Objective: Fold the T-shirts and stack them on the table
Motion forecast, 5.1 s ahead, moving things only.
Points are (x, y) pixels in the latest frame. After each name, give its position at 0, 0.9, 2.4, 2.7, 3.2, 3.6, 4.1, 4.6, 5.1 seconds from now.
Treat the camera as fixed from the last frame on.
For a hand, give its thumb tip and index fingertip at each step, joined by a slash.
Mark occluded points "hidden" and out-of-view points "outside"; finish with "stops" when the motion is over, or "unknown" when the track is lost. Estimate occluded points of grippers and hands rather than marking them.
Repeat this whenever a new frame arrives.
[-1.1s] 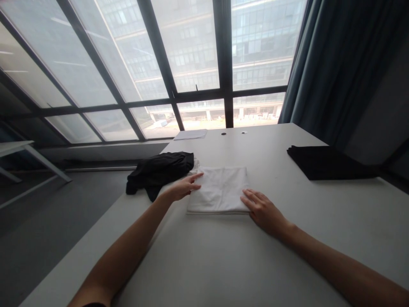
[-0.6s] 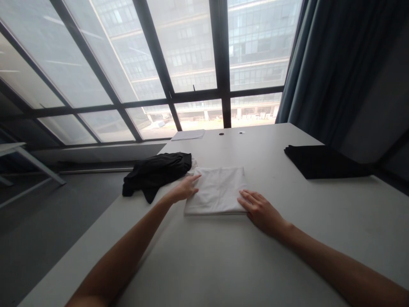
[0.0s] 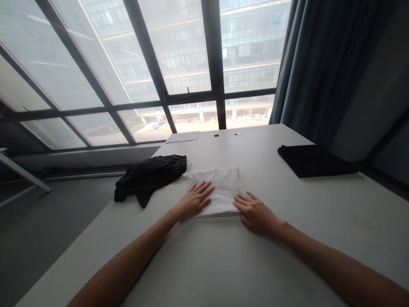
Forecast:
left hand: (211, 200)/(215, 188) (207, 189)/(209, 180) (202, 187)/(202, 177) (216, 179)/(219, 170) (221, 179)/(223, 171) (223, 181)/(225, 173) unknown
right hand: (242, 213)/(232, 204) (231, 174)/(234, 167) (217, 188)/(219, 177) (218, 190)/(220, 179) (227, 179)/(229, 170) (231, 178)/(233, 171) (232, 178)/(233, 171) (234, 176)/(234, 170) (237, 180)/(239, 182)

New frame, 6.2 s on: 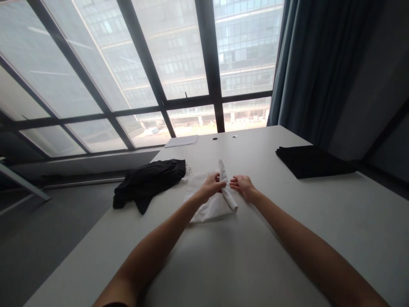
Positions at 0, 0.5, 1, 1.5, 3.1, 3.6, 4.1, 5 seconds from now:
folded white T-shirt: (214, 199) (212, 176) (239, 175) (302, 195) (316, 152) (314, 155) stops
left hand: (229, 184)/(227, 179) (207, 153)/(211, 151) (216, 162)/(217, 157) (259, 187)/(260, 181) (297, 159)/(285, 148) (296, 162)/(285, 151) (284, 158)/(283, 152) (209, 197)/(215, 193)
right hand: (234, 176)/(231, 176) (224, 178)/(210, 188) (260, 175)/(252, 170) (314, 184)/(310, 182) (344, 153)/(346, 152) (346, 161)/(349, 156) (325, 156)/(325, 150) (239, 184)/(235, 179)

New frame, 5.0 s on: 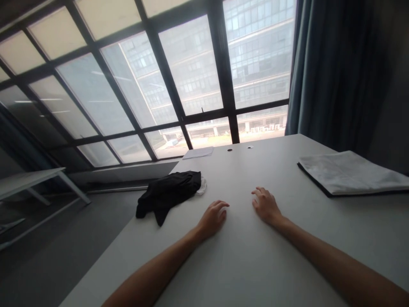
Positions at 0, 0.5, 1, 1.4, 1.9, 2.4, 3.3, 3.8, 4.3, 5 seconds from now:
black Nike T-shirt: (169, 192) (169, 192) (169, 192) (168, 192) (168, 193) (185, 200) (187, 202) (223, 216) (252, 194) (253, 195)
left hand: (225, 212)/(231, 208) (208, 200)/(212, 197) (197, 192)/(197, 184) (195, 192)/(193, 186) (195, 191)/(191, 179) (226, 214)/(233, 203) (227, 215)/(226, 201) (270, 251)/(280, 243) (235, 208)/(239, 199) (238, 212)/(236, 201)
right hand: (257, 199)/(253, 193) (257, 202)/(255, 198) (258, 202)/(255, 198) (258, 202)/(255, 198) (258, 202)/(255, 198) (251, 207)/(246, 194) (249, 207)/(244, 194) (251, 208)/(247, 202) (273, 189)/(271, 187) (267, 201)/(263, 202)

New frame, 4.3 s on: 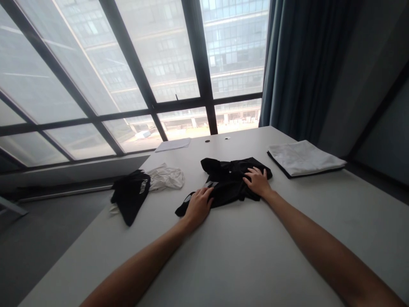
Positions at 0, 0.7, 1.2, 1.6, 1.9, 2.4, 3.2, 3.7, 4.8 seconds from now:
black Nike T-shirt: (228, 183) (226, 185) (232, 196) (227, 194) (233, 188) (234, 183) (226, 179) (221, 176) (221, 206)
left hand: (211, 198)/(215, 189) (214, 202)/(212, 191) (215, 198)/(219, 195) (212, 194)/(214, 189) (218, 199)/(222, 196) (214, 197)/(213, 188) (205, 189)/(206, 179) (195, 187)/(197, 187) (220, 214)/(221, 202)
right hand: (245, 177)/(244, 176) (240, 188)/(237, 189) (246, 175)/(247, 172) (233, 184)/(237, 183) (237, 182)/(237, 177) (229, 202)/(235, 199) (237, 180)/(237, 180) (244, 186)/(239, 187) (265, 201)/(263, 193)

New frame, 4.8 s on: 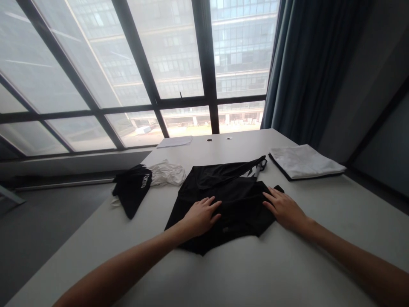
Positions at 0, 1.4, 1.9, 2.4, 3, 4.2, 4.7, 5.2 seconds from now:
black Nike T-shirt: (224, 203) (232, 219) (238, 222) (237, 217) (237, 215) (237, 211) (235, 211) (238, 215)
left hand: (220, 211)/(222, 199) (220, 177)/(217, 169) (223, 181)/(219, 173) (219, 172)/(216, 167) (225, 170)/(221, 164) (198, 153)/(202, 152) (204, 153)/(205, 154) (226, 180)/(225, 173)
right hand: (265, 201)/(263, 193) (265, 198)/(262, 187) (289, 204)/(289, 194) (253, 164)/(255, 168) (249, 174)/(252, 168) (267, 150)/(260, 149) (257, 152)/(248, 152) (239, 179)/(239, 172)

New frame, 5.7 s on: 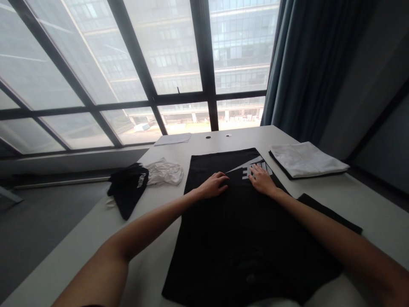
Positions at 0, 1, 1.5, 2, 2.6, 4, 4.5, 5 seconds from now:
left hand: (228, 187)/(229, 182) (214, 208)/(219, 200) (211, 205)/(215, 192) (213, 205)/(217, 192) unknown
right hand: (248, 176)/(247, 169) (251, 188)/(244, 182) (253, 166)/(249, 164) (250, 166)/(248, 163) (250, 163)/(256, 158) (256, 184)/(259, 175) (262, 202)/(256, 191) (299, 200)/(294, 190)

